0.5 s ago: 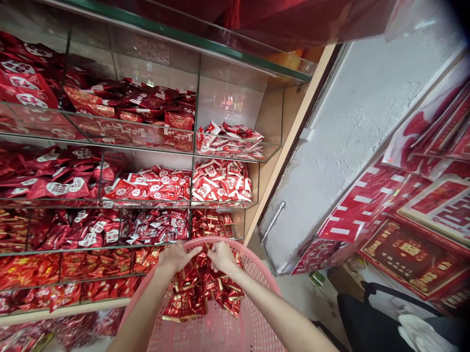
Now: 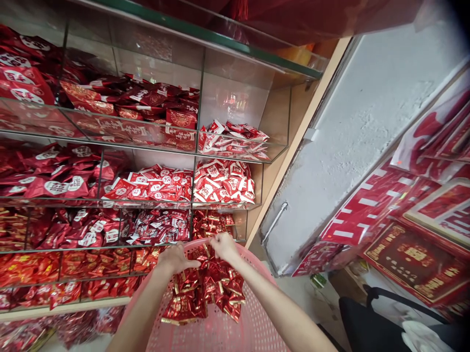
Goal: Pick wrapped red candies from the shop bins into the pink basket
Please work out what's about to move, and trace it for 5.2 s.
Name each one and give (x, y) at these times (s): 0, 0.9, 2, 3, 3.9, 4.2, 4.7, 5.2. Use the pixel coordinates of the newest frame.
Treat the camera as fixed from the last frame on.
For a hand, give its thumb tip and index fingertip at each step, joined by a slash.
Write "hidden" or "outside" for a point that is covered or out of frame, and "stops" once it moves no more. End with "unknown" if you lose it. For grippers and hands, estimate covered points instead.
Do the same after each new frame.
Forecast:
left hand: (200, 263)/(185, 250) (201, 250)/(184, 251) stops

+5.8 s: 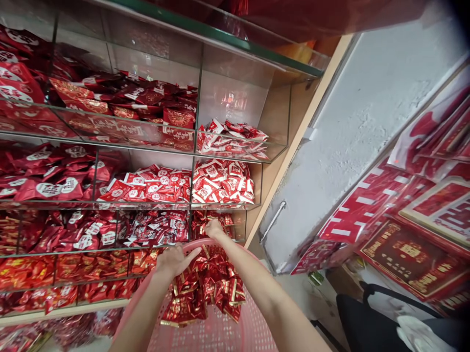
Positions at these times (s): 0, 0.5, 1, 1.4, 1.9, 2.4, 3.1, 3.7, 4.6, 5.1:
pink plastic basket: (206, 313) (207, 316) (207, 317) (206, 316) (207, 317) (206, 317) (206, 309) (203, 297) (205, 303) (208, 314)

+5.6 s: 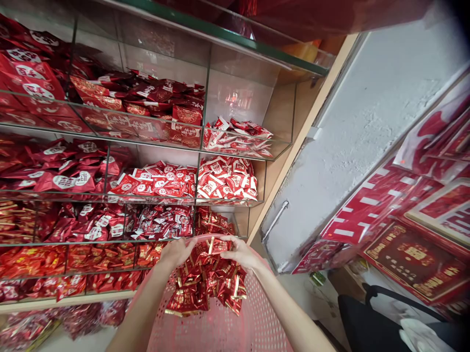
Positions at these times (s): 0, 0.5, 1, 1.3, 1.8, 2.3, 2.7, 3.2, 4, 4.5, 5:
red and gold wrapped candy: hidden hidden hidden hidden hidden hidden hidden hidden (244, 233) (252, 255) (251, 252)
right hand: (221, 256)/(221, 239) (224, 267)/(225, 251) (199, 296)/(194, 276) (226, 259)/(225, 246) (213, 253)/(214, 239) (216, 246)/(217, 236) (229, 228)/(229, 225) (220, 234)/(225, 231) (241, 232)/(245, 231) (250, 258)/(253, 248) (246, 253)/(253, 246)

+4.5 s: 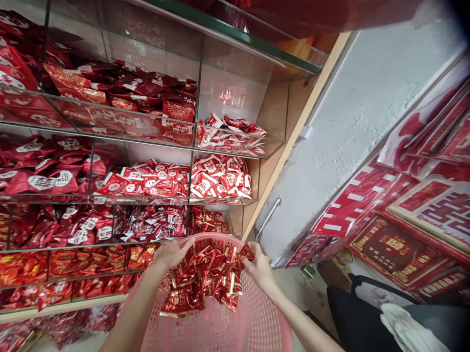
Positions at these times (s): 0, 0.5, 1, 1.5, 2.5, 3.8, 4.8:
red and gold wrapped candy: (247, 253) (245, 250) (243, 251) (236, 258) hidden hidden hidden
right hand: (244, 257)/(247, 247) (241, 251)/(247, 245) (239, 252)/(243, 252) (232, 253)/(237, 256) (224, 232)/(221, 227) (236, 264)/(229, 266) (217, 267)/(214, 269)

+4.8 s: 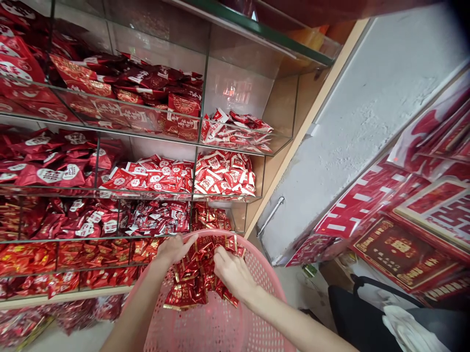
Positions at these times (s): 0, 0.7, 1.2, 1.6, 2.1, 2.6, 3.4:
right hand: (219, 262)/(216, 265) (204, 272)/(201, 272) (203, 275)/(202, 264) (224, 275)/(220, 250) (220, 226)/(223, 220) (203, 225)/(214, 214) (226, 213)/(217, 223)

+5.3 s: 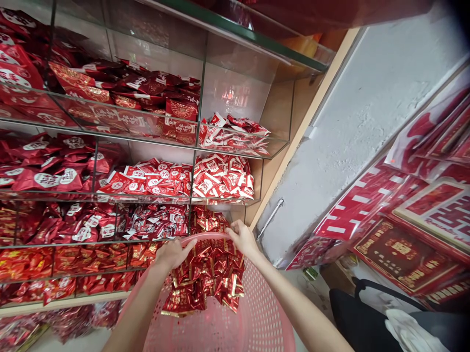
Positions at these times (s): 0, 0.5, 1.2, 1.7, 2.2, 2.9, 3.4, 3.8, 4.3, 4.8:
right hand: (228, 230)/(230, 229) (214, 226)/(220, 224) (214, 220)/(220, 219) (221, 221)/(223, 225) (216, 257)/(212, 254) (209, 265)/(201, 255) (200, 273)/(204, 258) (217, 242)/(221, 233) (229, 184)/(233, 178) (229, 181)/(233, 173)

